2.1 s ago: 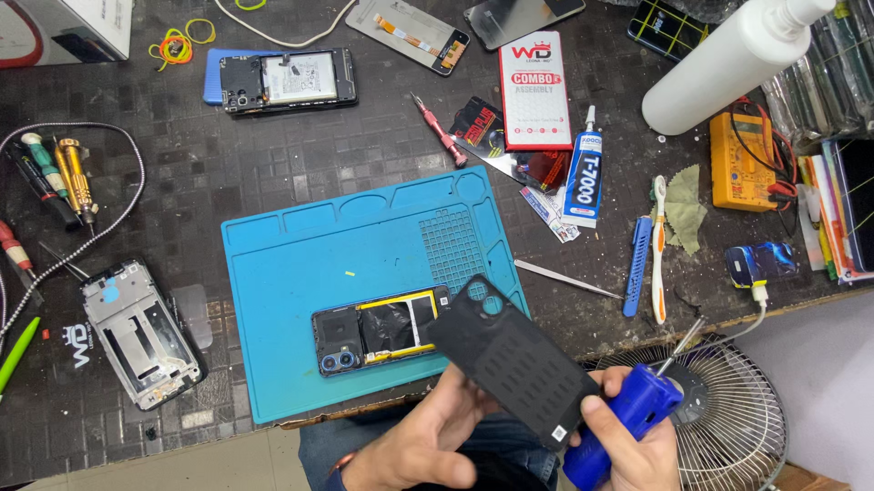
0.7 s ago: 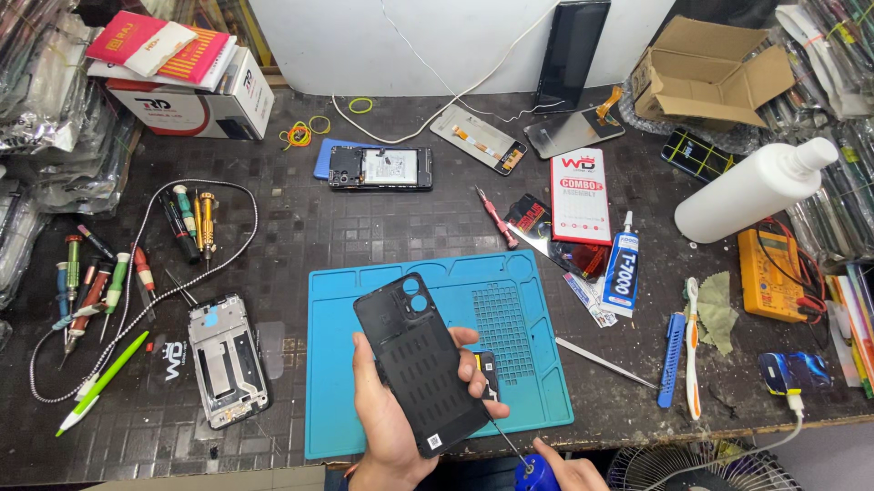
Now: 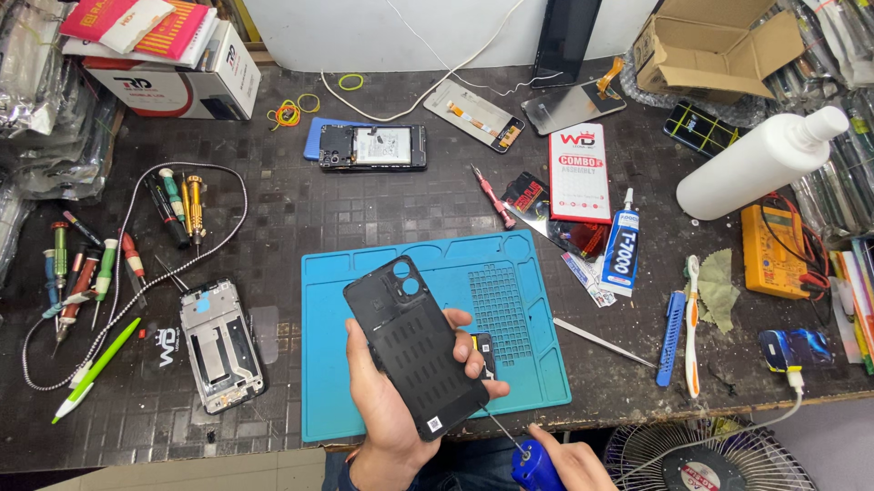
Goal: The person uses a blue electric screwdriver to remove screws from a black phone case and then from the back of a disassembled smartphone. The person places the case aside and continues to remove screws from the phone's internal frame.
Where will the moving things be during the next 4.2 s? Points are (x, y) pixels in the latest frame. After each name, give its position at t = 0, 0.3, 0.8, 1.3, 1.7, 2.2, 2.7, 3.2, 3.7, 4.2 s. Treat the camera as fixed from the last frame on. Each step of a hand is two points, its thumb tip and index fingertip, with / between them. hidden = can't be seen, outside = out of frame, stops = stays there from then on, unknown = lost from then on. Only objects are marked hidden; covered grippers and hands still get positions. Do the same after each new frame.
blue electric screwdriver: (537, 466) (535, 473) (536, 478) stops
right hand: (527, 466)/(528, 413) (515, 482)/(524, 422) (527, 483)/(533, 428) (525, 485)/(528, 428) (524, 490)/(524, 430) outside/(522, 431) outside/(519, 436) (522, 485)/(526, 433) (519, 488)/(524, 434) outside/(525, 430)

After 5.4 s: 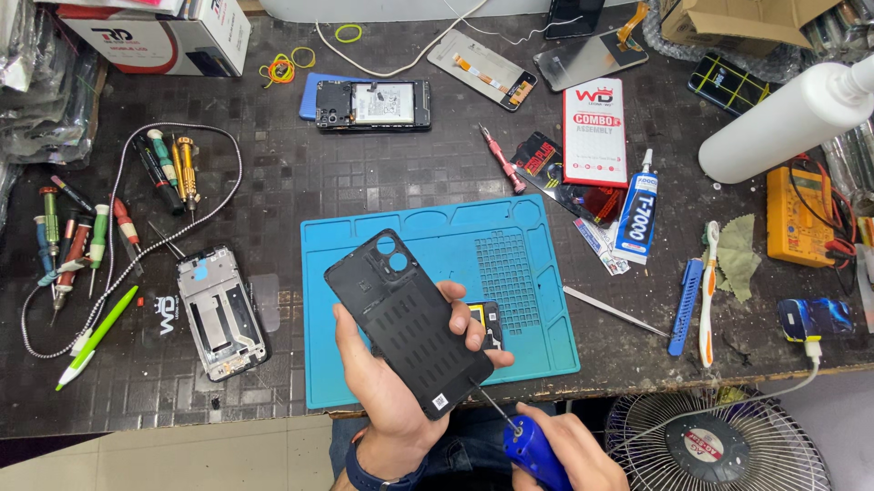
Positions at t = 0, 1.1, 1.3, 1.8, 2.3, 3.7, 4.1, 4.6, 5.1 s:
black phone back cover: (410, 325) (408, 324) (408, 324) (410, 323) (410, 324) (352, 398) (351, 416) (348, 421) (346, 424)
blue electric screwdriver: (534, 451) (528, 456) (535, 452) (535, 454) (534, 455) (510, 476) stops
left hand: (334, 303)/(455, 294) (332, 304)/(454, 292) (332, 305)/(455, 291) (335, 302)/(457, 291) (334, 303)/(459, 291) (290, 460)/(380, 362) (350, 399)/(375, 379) (346, 399)/(368, 381) (324, 394)/(371, 391)
right hand: (525, 467)/(521, 400) (517, 467)/(515, 404) (526, 467)/(523, 399) (527, 467)/(522, 398) (528, 469)/(520, 401) outside/(492, 430) stops

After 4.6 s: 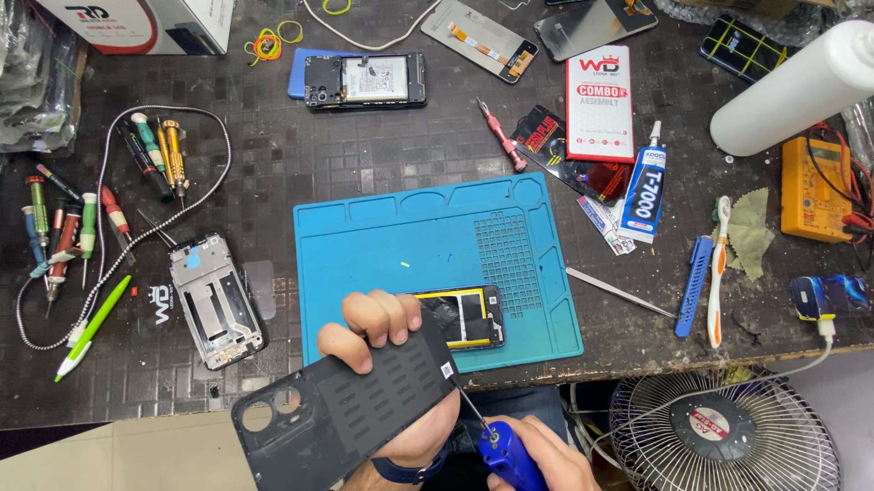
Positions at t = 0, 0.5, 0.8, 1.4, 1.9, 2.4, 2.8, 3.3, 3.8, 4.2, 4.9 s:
left hand: (342, 388)/(366, 369) (320, 383)/(369, 379) (298, 375)/(370, 384) (292, 384)/(364, 387) (286, 390)/(362, 390) (292, 379)/(363, 385) (295, 375)/(368, 383) stops

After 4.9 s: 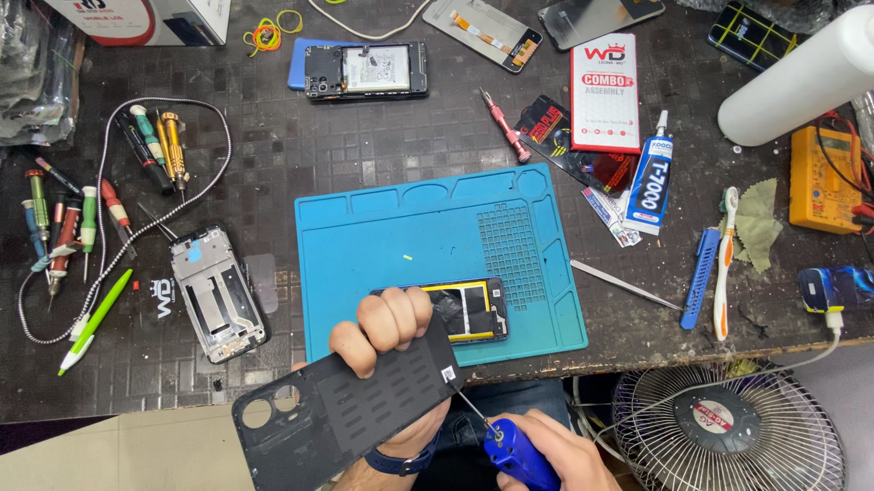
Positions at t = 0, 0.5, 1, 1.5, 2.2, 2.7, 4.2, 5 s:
black phone back cover: (347, 404) (347, 405) (348, 406) (346, 410) (347, 408) (399, 265) stops
blue electric screwdriver: (518, 454) (515, 458) (515, 458) (513, 456) (515, 455) (534, 440) (543, 427) (528, 420)
blue utility knife: (701, 278) (701, 278) (701, 278) (701, 278) (701, 278) (701, 278) (701, 278) (681, 271)
left hand: (299, 363)/(368, 371) (299, 367)/(369, 374) (295, 366)/(369, 374) (296, 371)/(366, 378) (290, 368)/(368, 374) (383, 243)/(408, 220) (556, 405)/(553, 386) (541, 399)/(537, 382)
right hand: (501, 473)/(499, 421) (500, 475)/(499, 423) (500, 475)/(498, 424) (504, 475)/(496, 423) (502, 473)/(494, 420) (521, 458)/(514, 403) (806, 438)/(819, 432) (679, 305)/(690, 307)

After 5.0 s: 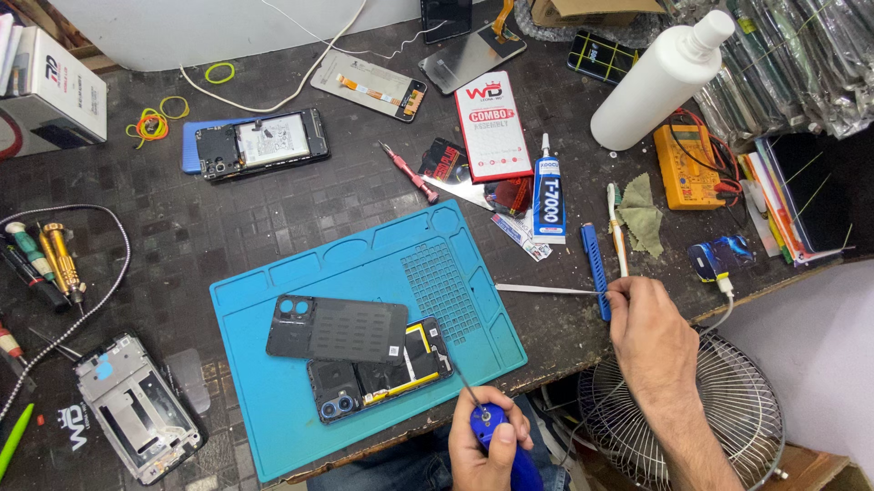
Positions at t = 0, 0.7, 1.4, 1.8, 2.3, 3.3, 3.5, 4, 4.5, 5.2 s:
blue electric screwdriver: (503, 443) (505, 438) (496, 444) (488, 447) (485, 456) (487, 476) (478, 473) (490, 477) (495, 479) (483, 482)
blue utility knife: (595, 271) (586, 283) (599, 245) (529, 313) (489, 352) (515, 277) (480, 376) (515, 315) (495, 368) (572, 206)
left hand: (510, 420)/(504, 402) (488, 412)/(505, 396) (464, 398)/(483, 398) (453, 395)/(486, 408) (455, 394)/(492, 424) (470, 423)/(500, 452) (452, 413)/(485, 442) (471, 423)/(499, 454) (472, 414)/(502, 446) (466, 421)/(493, 452)
right hand: (610, 297)/(620, 295) (603, 270)/(581, 255) (616, 256)/(602, 258) (547, 322)/(520, 309) (515, 373)/(480, 345) (538, 277)/(515, 263) (511, 373)/(486, 376) (537, 316)/(508, 300) (510, 369)/(486, 367) (584, 217)/(554, 197)

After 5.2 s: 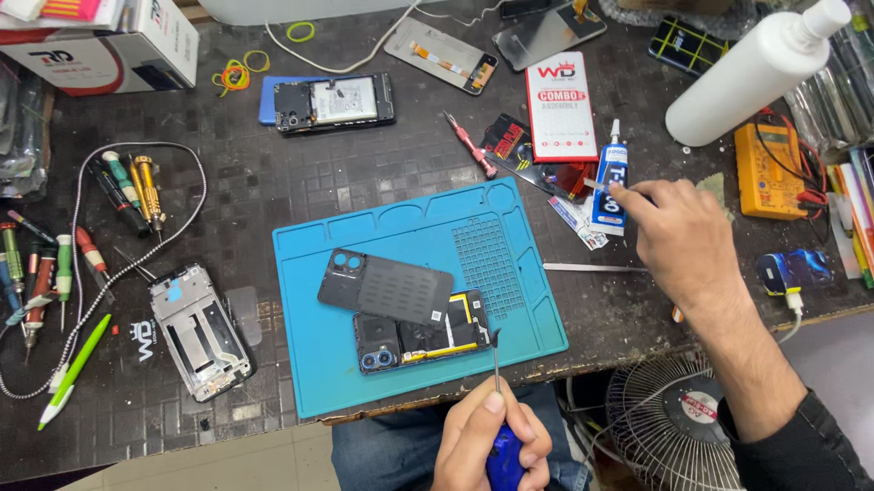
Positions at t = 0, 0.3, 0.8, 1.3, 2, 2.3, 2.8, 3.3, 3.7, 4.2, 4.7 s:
black phone back cover: (385, 286) (385, 286) (385, 286) (385, 286) (385, 286) (385, 286) (390, 287) (409, 363) (450, 398) (427, 364) (411, 361)
blue electric screwdriver: (504, 457) (508, 443) (528, 458) (539, 477) (540, 402) (580, 404) (565, 462) (578, 461) (540, 467) outside (509, 480)
blue utility knife: (631, 199) (633, 240) stops
left hand: (493, 396)/(516, 430) (499, 377)/(521, 405) (529, 398)/(551, 436) (539, 439)/(550, 466) (536, 413)/(529, 351) (460, 342)/(416, 304) (401, 302)/(318, 285) (361, 325)/(370, 297) (413, 348)/(461, 325) (349, 355)/(452, 306) (326, 359)/(431, 297)
right hand: (642, 214)/(613, 189) (560, 312)/(515, 282) (569, 357)/(545, 342) (646, 137)/(636, 123) (528, 431)/(514, 346) (562, 430)/(551, 374) (532, 445)/(536, 416) (558, 417)/(552, 405) (521, 431)/(541, 389) (498, 454)/(510, 431) (514, 467)/(514, 452)

